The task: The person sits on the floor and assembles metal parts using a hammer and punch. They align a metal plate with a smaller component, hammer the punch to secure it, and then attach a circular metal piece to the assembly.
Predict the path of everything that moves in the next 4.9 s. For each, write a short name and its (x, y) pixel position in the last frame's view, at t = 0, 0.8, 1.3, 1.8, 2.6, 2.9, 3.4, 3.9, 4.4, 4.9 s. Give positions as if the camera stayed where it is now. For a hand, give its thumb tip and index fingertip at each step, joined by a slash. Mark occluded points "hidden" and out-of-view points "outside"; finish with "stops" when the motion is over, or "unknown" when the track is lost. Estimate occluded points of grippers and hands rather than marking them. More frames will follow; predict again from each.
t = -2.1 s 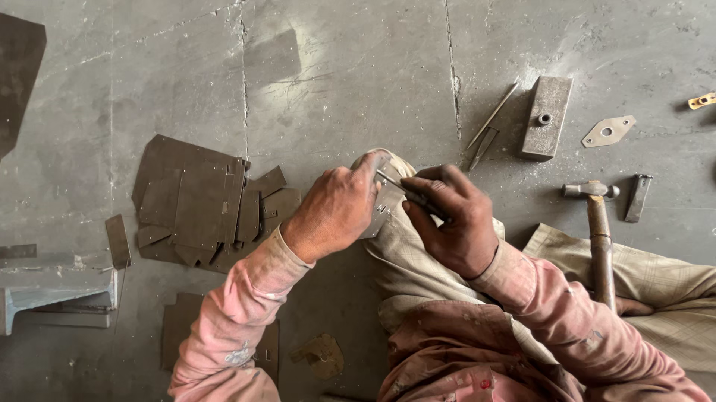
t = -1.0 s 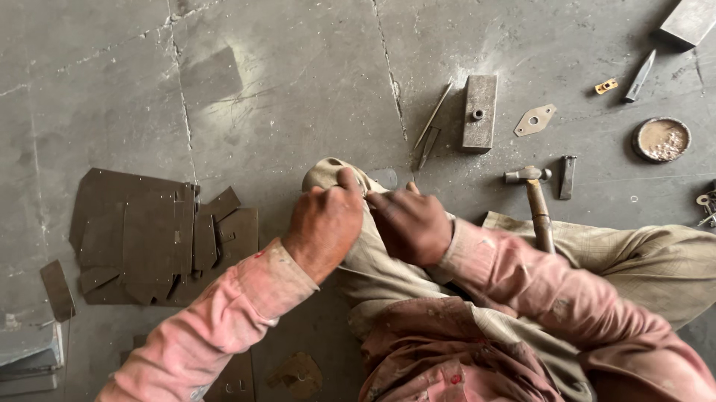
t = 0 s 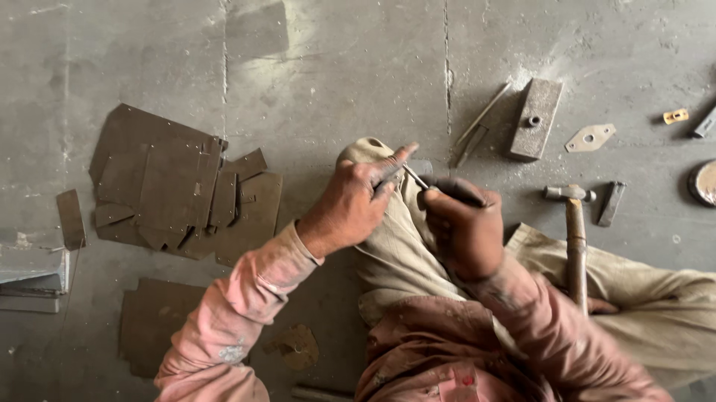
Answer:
rectangular metal lock plate with holes: (384, 181) (387, 179) (390, 185) (403, 203) (409, 192) (412, 199) (408, 198) (409, 195) (399, 208) (399, 207)
T-handle tap wrench: (431, 192) (442, 196) (446, 194) (459, 203) (462, 195) (470, 205) (472, 213) (471, 211) (480, 225) (479, 226)
left hand: (395, 181)/(416, 141) (394, 178)/(413, 137) (398, 192)/(408, 146) (411, 203)/(409, 157) (412, 202)/(417, 158) (426, 199)/(431, 150) (430, 207)/(433, 156) (430, 207)/(436, 158) (437, 211)/(446, 166) (439, 220)/(449, 174)
right hand: (435, 203)/(433, 183) (485, 181)/(451, 177) (479, 190)/(453, 168) (481, 196)/(496, 165) (466, 241)/(496, 204) (485, 209)/(497, 193) (509, 214)/(499, 197) (481, 250)/(510, 212) (512, 224)/(477, 229) (509, 228)/(504, 204)

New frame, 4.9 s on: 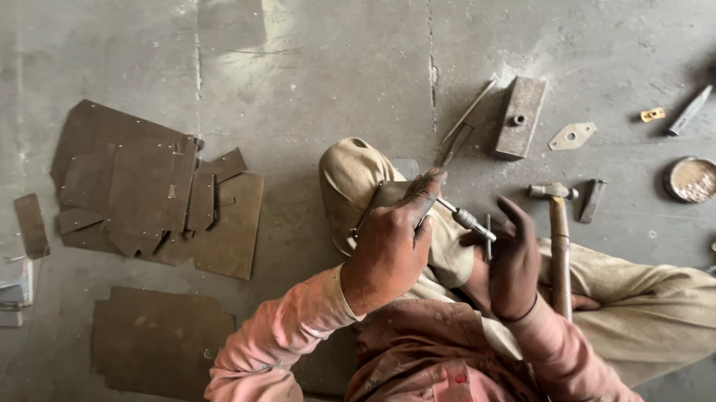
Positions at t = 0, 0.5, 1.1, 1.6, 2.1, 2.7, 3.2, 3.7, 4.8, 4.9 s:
rectangular metal lock plate with holes: (387, 203) (382, 201) (405, 202) (404, 204) (397, 221) (389, 224) stops
T-handle tap wrench: (469, 221) (466, 223) (459, 220) (455, 224) (475, 255) (470, 251) (472, 262) (475, 261) (474, 267) (476, 268)
left hand: (428, 217)/(439, 168) (426, 219)/(437, 169) (417, 213)/(410, 143) (413, 214)/(426, 156) (455, 253)/(460, 184) (461, 261)/(462, 200) (454, 264)/(458, 202) (457, 264)/(461, 209) (451, 268)/(453, 225) (453, 269)/(453, 229)
right hand: (500, 224)/(493, 199) (474, 225)/(491, 204) (457, 256)/(477, 194) (456, 254)/(454, 248) (480, 260)/(463, 252) (470, 283)/(456, 256) (474, 278)/(459, 247) (470, 282)/(466, 255) (475, 295)/(463, 273) (473, 288)/(466, 271)

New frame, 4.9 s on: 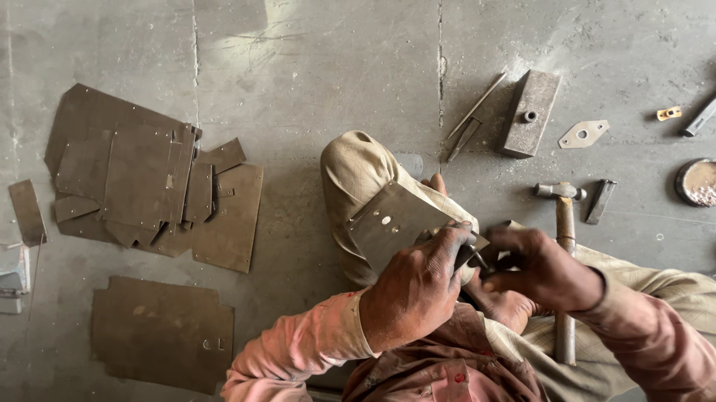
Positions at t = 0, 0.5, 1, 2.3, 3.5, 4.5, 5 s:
rectangular metal lock plate with holes: (401, 226) (400, 228) (395, 221) (479, 193) (495, 192) (490, 184) (492, 183)
T-handle tap wrench: (487, 269) (481, 273) (496, 260) (587, 237) stops
left hand: (465, 271)/(468, 231) (458, 273)/(467, 231) (439, 243)/(445, 207) (395, 218)/(384, 188) (498, 220)/(499, 183) (468, 185)/(490, 165) (472, 184)/(493, 165)
right hand: (482, 289)/(475, 271) (481, 293)/(465, 264) (486, 280)/(492, 259) (503, 222)/(494, 203) outside outside outside

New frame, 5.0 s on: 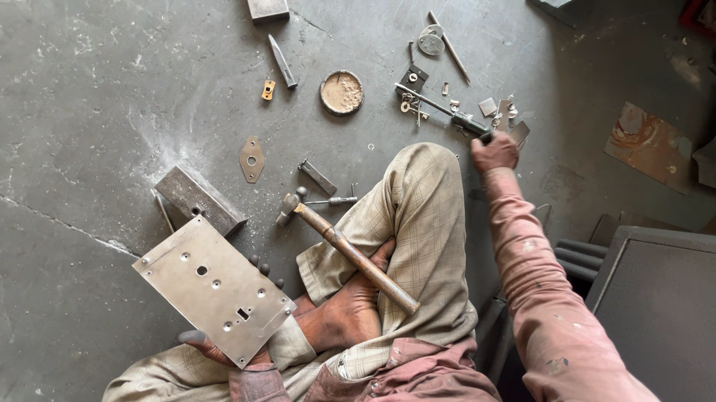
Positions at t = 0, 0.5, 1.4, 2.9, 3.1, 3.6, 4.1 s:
rectangular metal lock plate with holes: (214, 291) (215, 285) (214, 286) (232, 248) (223, 255) (226, 253) (232, 249)
left hand: (181, 341)/(209, 265) (181, 337)/(213, 261) (185, 329)/(215, 270) (220, 299)/(259, 255) (208, 309)/(254, 253) (218, 307)/(258, 254) (225, 301)/(268, 261)
right hand: (479, 137)/(487, 139) (505, 139)/(509, 134) (511, 149)/(522, 149) (242, 304)/(235, 300) (241, 303)/(237, 300) (246, 289)/(264, 285) (246, 294)/(240, 286)

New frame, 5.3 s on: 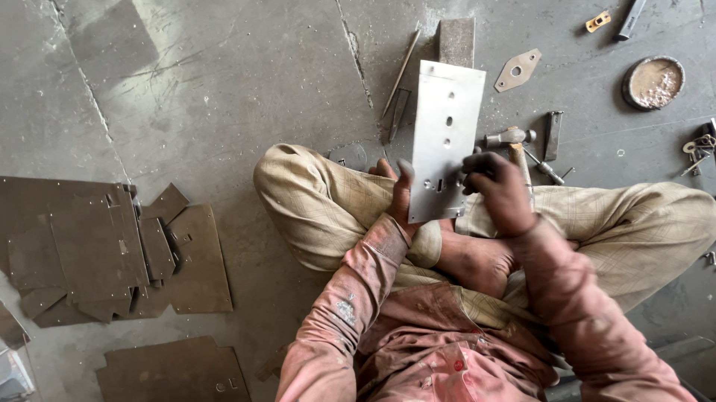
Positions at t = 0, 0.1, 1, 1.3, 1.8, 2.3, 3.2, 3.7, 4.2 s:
rectangular metal lock plate with holes: (445, 142) (438, 139) (438, 137) (436, 139) (441, 140) (430, 137) (418, 141) (333, 125) (309, 158)
small screw: (427, 184) (422, 178) (420, 177) (419, 179) (422, 181) (415, 179) (402, 177) (328, 182) (289, 215)
small screw: hidden hidden (453, 177) (450, 179) hidden hidden (441, 179) (372, 171) (309, 211)
left hand: (409, 162)/(460, 164) (404, 161)/(455, 156) (386, 156)/(454, 145) (386, 156)/(455, 142) (391, 161)/(441, 157) (388, 163)/(415, 154) (394, 164)/(410, 146) (331, 162)/(324, 160) (313, 212)/(276, 175)
right hand: (469, 172)/(463, 163) (485, 176)/(476, 164) (463, 179)/(454, 175) (458, 181)/(454, 177) (453, 176)/(470, 185) (452, 186)/(454, 165) (537, 153)/(534, 149) (691, 192)/(714, 190) unknown

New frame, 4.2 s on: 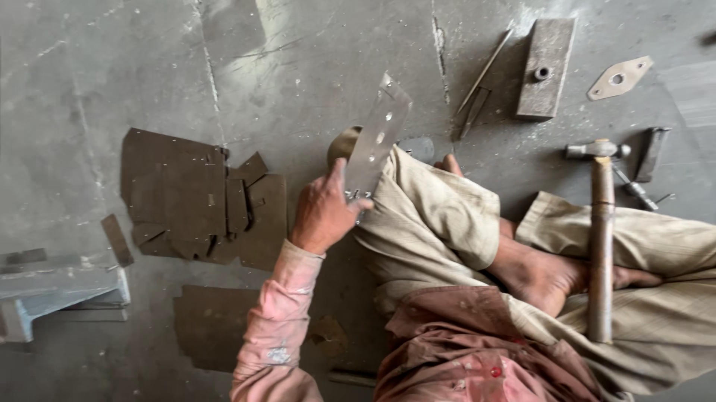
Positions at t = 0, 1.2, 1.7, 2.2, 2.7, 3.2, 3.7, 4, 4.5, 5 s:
rectangular metal lock plate with holes: (376, 145) (370, 142) (371, 141) (374, 141) (372, 140) (370, 145) (371, 143) (371, 144) (373, 143) (355, 151)
dark green-handled screwdriver: hidden (420, 228) (426, 235) (426, 231) (427, 229) (425, 229) (425, 232) (425, 243) (423, 238) (428, 223)
left hand: (371, 196)/(344, 156) (356, 195)/(339, 167) (351, 193)/(343, 166) (352, 192)/(345, 165) (351, 193)/(344, 167) (348, 197)/(341, 169) (350, 196)/(343, 168) (350, 195)/(345, 169) (348, 195)/(346, 167) (341, 196)/(331, 198)

